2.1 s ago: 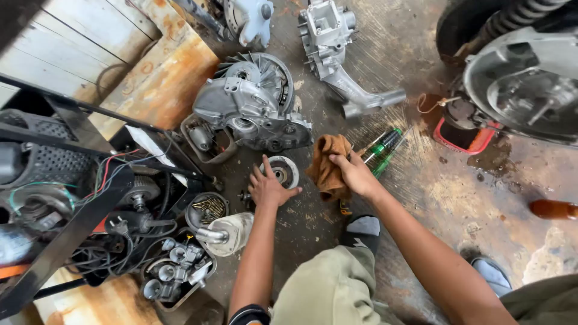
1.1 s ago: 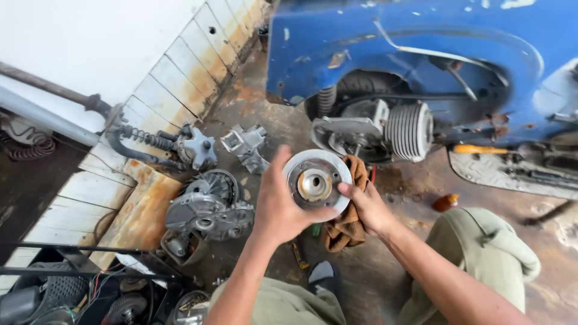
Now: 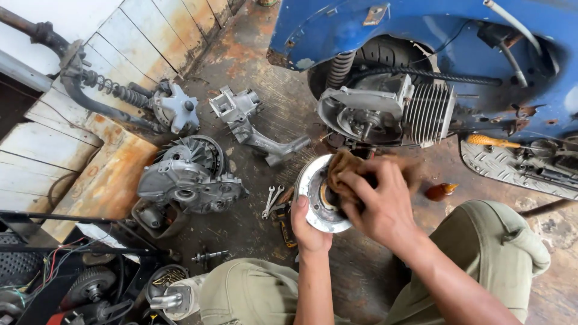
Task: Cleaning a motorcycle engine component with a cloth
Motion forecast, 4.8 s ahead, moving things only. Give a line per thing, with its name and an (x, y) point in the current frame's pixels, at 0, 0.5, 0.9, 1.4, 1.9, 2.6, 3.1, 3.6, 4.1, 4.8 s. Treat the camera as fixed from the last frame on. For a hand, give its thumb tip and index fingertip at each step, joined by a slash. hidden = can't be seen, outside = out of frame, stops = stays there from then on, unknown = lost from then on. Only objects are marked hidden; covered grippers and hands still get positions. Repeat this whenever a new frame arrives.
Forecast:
round silver finned cylinder head: (325, 193) (328, 194) (332, 198) (337, 197) (337, 202) (332, 199) (326, 199) (323, 199) (323, 197) (313, 196)
brown cleaning cloth: (347, 174) (352, 178) (350, 181) (399, 173) (408, 170) (384, 180) (381, 194) (387, 185) (362, 179) (351, 204)
left hand: (306, 199)/(310, 175) (310, 199)/(312, 171) (314, 201)/(314, 173) (308, 206)/(311, 177) (309, 215)/(309, 183) (308, 212)/(306, 170) (302, 218)/(297, 177) (298, 217)/(296, 181) (301, 211)/(297, 176) (296, 214)/(287, 174)
right hand: (343, 190)/(342, 175) (333, 194)/(340, 176) (335, 195)/(336, 181) (416, 160)/(411, 151) (428, 154)/(423, 135) (373, 191)/(375, 179) (370, 193)/(357, 169) (376, 183)/(373, 175) (352, 202)/(348, 188) (341, 221)/(331, 197)

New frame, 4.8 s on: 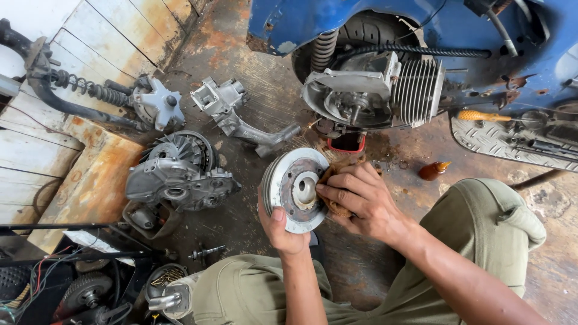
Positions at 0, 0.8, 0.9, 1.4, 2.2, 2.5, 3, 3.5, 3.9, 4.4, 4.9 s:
brown cleaning cloth: (336, 197) (334, 193) (330, 196) (326, 209) (363, 202) (363, 203) (344, 169) (332, 215) (346, 201) (352, 177) (335, 171)
left hand: (282, 210)/(270, 169) (272, 224)/(260, 189) (272, 221)/(259, 181) (290, 202)/(269, 170) (284, 211)/(272, 174) (288, 211)/(275, 173) (304, 211)/(287, 170) (297, 210)/(282, 170) (285, 199)/(279, 163) (280, 204)/(282, 172) (282, 198)/(294, 177)
right hand: (326, 215)/(315, 190) (318, 232)/(309, 211) (316, 227)/(309, 211) (310, 211)/(307, 204) (358, 208)/(340, 185) (357, 212)/(347, 193) (333, 187)/(328, 180) (322, 216)/(313, 203) (344, 161)/(334, 157) (343, 175)/(345, 163) (319, 209)/(304, 201)

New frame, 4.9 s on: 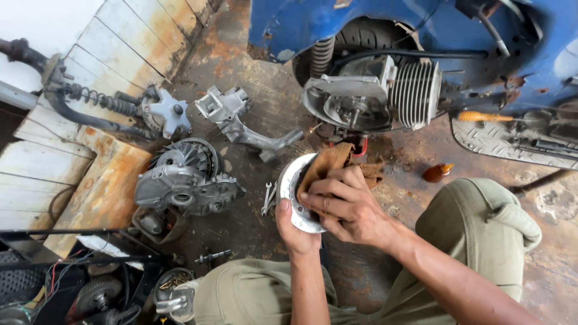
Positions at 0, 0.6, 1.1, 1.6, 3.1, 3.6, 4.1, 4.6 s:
round silver finned cylinder head: (304, 192) (302, 193) (297, 191) stops
brown cleaning cloth: (330, 172) (378, 163) (333, 166) (331, 179) (327, 166) (350, 210) (346, 173) (366, 193)
left hand: (281, 199)/(293, 178) (265, 209)/(268, 182) (268, 203)/(271, 172) (296, 199)/(280, 171) (282, 204)/(273, 170) (275, 204)/(269, 177) (290, 196)/(276, 169) (270, 208)/(264, 181)
right hand: (315, 208)/(300, 201) (390, 155)/(383, 146) (317, 215)/(308, 203) (320, 206)/(313, 194) (315, 198)/(307, 185) (335, 192)/(329, 184) (309, 201)/(310, 200) (353, 170)/(346, 161)

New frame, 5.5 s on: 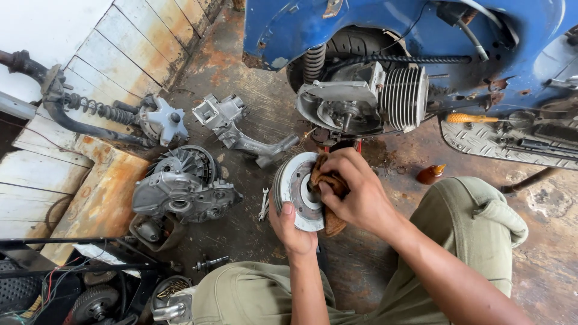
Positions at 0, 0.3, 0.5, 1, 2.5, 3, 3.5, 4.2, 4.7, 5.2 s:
round silver finned cylinder head: (302, 190) (302, 191) (306, 191) (306, 191) (295, 188) (293, 189) (309, 209) (307, 211) (297, 197) (300, 195)
brown cleaning cloth: (331, 191) (332, 174) (333, 191) (341, 169) (337, 169) (342, 199) (359, 200) (357, 207) (375, 167) (354, 220)
left hand: (291, 202)/(279, 172) (293, 201)/(284, 168) (300, 201)/(288, 170) (308, 200)/(294, 172) (290, 197)/(271, 177) (300, 202)/(275, 173) (301, 216)/(278, 181) (295, 224)/(276, 183) (285, 223)/(271, 178) (293, 217)/(273, 177)
right hand: (321, 186)/(321, 170) (316, 192)/(314, 187) (313, 189)/(324, 187) (314, 185)/(318, 183) (315, 194)/(311, 187) (351, 161)/(337, 161) (357, 164)/(344, 166) (353, 170)/(339, 172) (338, 205)/(316, 198) (348, 196)/(335, 196)

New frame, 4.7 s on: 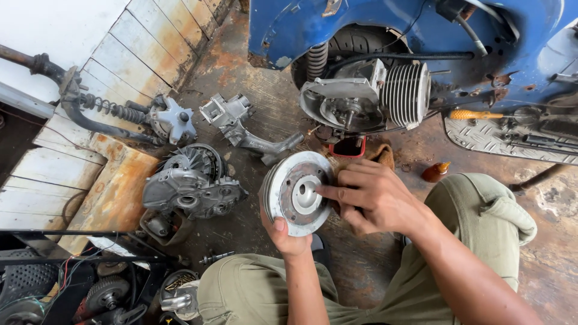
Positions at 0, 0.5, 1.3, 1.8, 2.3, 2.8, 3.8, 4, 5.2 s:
round silver finned cylinder head: (299, 192) (302, 191) (296, 184) (297, 184) (298, 183) (295, 185) (291, 184) (292, 185) (298, 183)
brown cleaning cloth: (375, 162) (355, 216) (356, 161) (352, 167) (348, 205) (374, 211) (326, 214) (329, 197) (335, 197)
left hand: (286, 217)/(274, 174) (294, 211)/(276, 172) (283, 199)/(266, 175) (280, 196)/(264, 176) (282, 195)/(267, 176) (271, 203)/(262, 180) (269, 209)/(262, 180) (280, 202)/(273, 167) (275, 208)/(268, 178)
right hand: (338, 200)/(317, 192) (350, 192)/(336, 192) (316, 199)/(315, 200) (314, 201)/(313, 201) (349, 179)/(348, 183) (352, 187)/(348, 187) (318, 223)/(320, 212) (300, 229)/(297, 224) (310, 225)/(304, 221)

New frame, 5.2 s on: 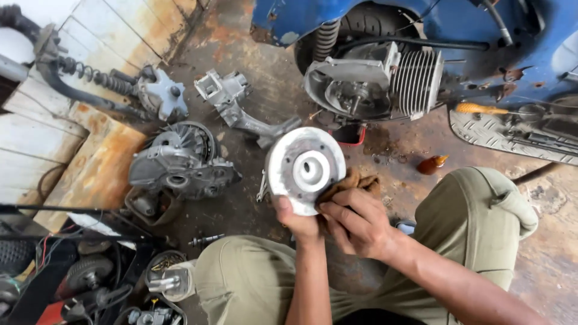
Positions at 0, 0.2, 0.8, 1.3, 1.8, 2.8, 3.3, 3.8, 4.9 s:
round silver finned cylinder head: (306, 170) (309, 172) (316, 173) (310, 170) (299, 172) (300, 170) (288, 171) (301, 169) (314, 170)
brown cleaning cloth: (350, 185) (349, 188) (354, 191) (351, 187) (362, 188) (357, 199) (366, 195) (344, 221) (353, 213)
left hand: (283, 194)/(275, 163) (286, 187)/(275, 154) (307, 195)/(284, 165) (294, 193)/(278, 157) (274, 209)/(284, 164) (283, 201)/(270, 166) (266, 201)/(257, 170) (282, 199)/(267, 166) (289, 187)/(285, 162)
right hand: (324, 213)/(317, 208) (329, 215)/(323, 210) (329, 218)/(323, 214) (323, 215)/(316, 210) (331, 220)/(326, 200) (346, 212)/(342, 211) (379, 179)/(378, 177) (331, 203)/(334, 175) (332, 209)/(341, 176)

